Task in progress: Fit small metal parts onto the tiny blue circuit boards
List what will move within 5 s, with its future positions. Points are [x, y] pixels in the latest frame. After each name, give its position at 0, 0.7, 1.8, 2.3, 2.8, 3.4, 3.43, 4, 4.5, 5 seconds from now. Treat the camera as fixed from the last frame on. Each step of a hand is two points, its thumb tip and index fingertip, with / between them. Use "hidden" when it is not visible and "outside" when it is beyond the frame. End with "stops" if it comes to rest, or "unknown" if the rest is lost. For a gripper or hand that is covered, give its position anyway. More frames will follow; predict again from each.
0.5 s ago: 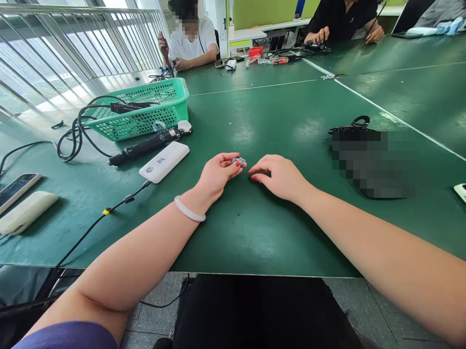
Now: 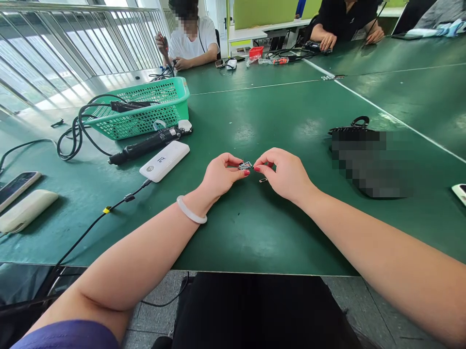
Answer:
tiny blue circuit board: [245, 166] [247, 169] [249, 170] [250, 171] [250, 171] [249, 174] stops
left hand: [250, 173]/[241, 165] [254, 177]/[243, 170] [254, 175]/[246, 168] [256, 177]/[248, 169] [255, 177]/[247, 169] [252, 183]/[246, 172] stops
right hand: [258, 166]/[255, 171] [257, 167]/[257, 173] [264, 176]/[262, 182] [260, 171]/[254, 175] [259, 168]/[255, 168] [265, 167]/[263, 174] [266, 167]/[263, 174] [258, 170]/[255, 177] [259, 170]/[255, 176] [258, 178]/[253, 168]

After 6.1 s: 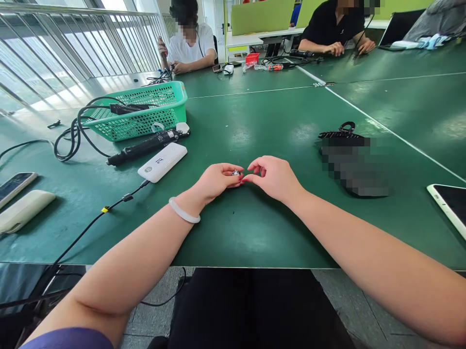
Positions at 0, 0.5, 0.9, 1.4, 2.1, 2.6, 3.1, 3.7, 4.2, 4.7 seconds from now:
tiny blue circuit board: [237, 174] [196, 184] [163, 193] [165, 188] [240, 164] [240, 166] [241, 168] [245, 171] stops
left hand: [244, 178]/[245, 171] [168, 195]/[177, 188] [171, 193]/[171, 193] [170, 188]/[172, 178] [244, 160]/[248, 155] [248, 159]/[245, 161] [247, 166]/[247, 163] [247, 173]/[251, 164] [251, 178]/[248, 170] [252, 179]/[245, 173]
right hand: [242, 176]/[249, 173] [259, 164]/[264, 158] [258, 164]/[260, 159] [260, 164]/[260, 161] [258, 181]/[250, 174] [256, 179]/[255, 182] [255, 172]/[250, 172] stops

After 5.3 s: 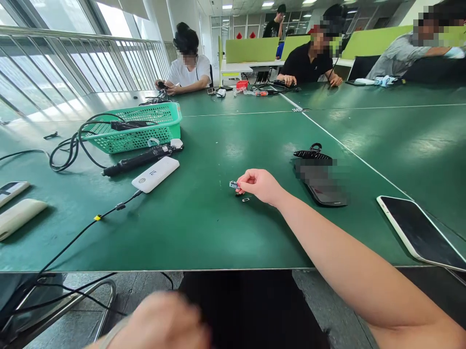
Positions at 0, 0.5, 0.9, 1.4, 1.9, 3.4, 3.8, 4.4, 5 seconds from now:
right hand: [237, 186]/[241, 186] [236, 185]/[242, 185] [236, 181]/[242, 183] [232, 180]/[235, 184] [242, 185]/[242, 189] [229, 178]/[231, 180] [230, 180]/[231, 182] [233, 179]/[233, 181] [227, 177]/[231, 178]

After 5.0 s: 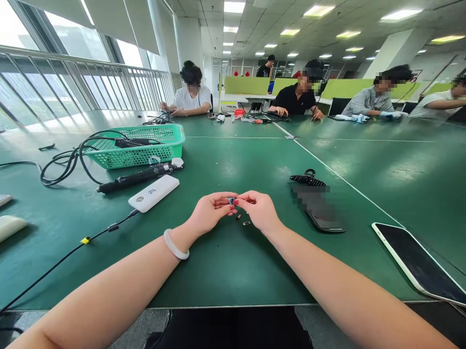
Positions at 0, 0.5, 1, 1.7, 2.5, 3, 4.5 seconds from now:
left hand: [236, 207]/[238, 197] [237, 206]/[233, 198] [235, 208]/[238, 197] [235, 210]/[237, 200] [233, 210]/[231, 202] stops
right hand: [232, 200]/[235, 201] [233, 200]/[235, 201] [234, 200]/[235, 202] [233, 203]/[236, 204] [241, 212]/[238, 211] [243, 208]/[242, 215] [239, 208]/[237, 211]

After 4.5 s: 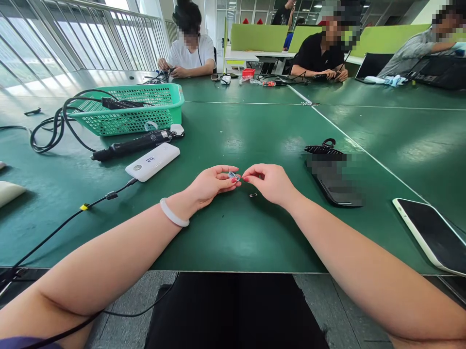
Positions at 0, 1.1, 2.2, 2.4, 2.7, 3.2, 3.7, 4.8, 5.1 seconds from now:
small silver metal clip: [253, 195] [253, 195] [253, 195] [251, 192] [243, 179] hidden hidden hidden hidden
right hand: [244, 178]/[242, 181] [255, 184]/[256, 187] [254, 198]/[254, 194] [252, 189]/[253, 194] [244, 177]/[241, 178] [243, 177]/[236, 176] [244, 171]/[239, 170] [241, 173]/[240, 168] [243, 169]/[242, 162]

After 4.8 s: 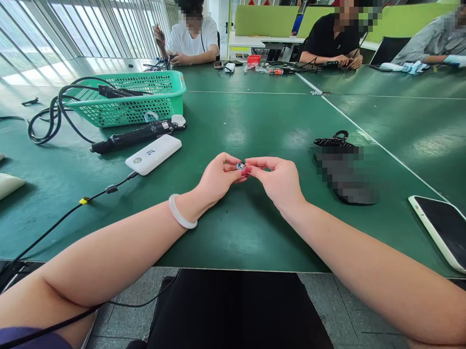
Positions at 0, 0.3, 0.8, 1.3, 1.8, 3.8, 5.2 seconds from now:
tiny blue circuit board: [242, 167] [242, 164] [242, 164] [243, 164] [241, 164] [146, 190] [172, 179]
left hand: [250, 169]/[239, 164] [244, 167]/[236, 162] [243, 168]/[238, 163] [238, 161]/[237, 161] [239, 163]/[237, 163] [146, 192]/[151, 184] [179, 178]/[184, 168]
right hand: [247, 167]/[246, 161] [249, 162]/[248, 155] [248, 165]/[246, 162] [251, 165]/[247, 162] [250, 166]/[243, 164] [272, 155]/[272, 146] [270, 158]/[267, 151]

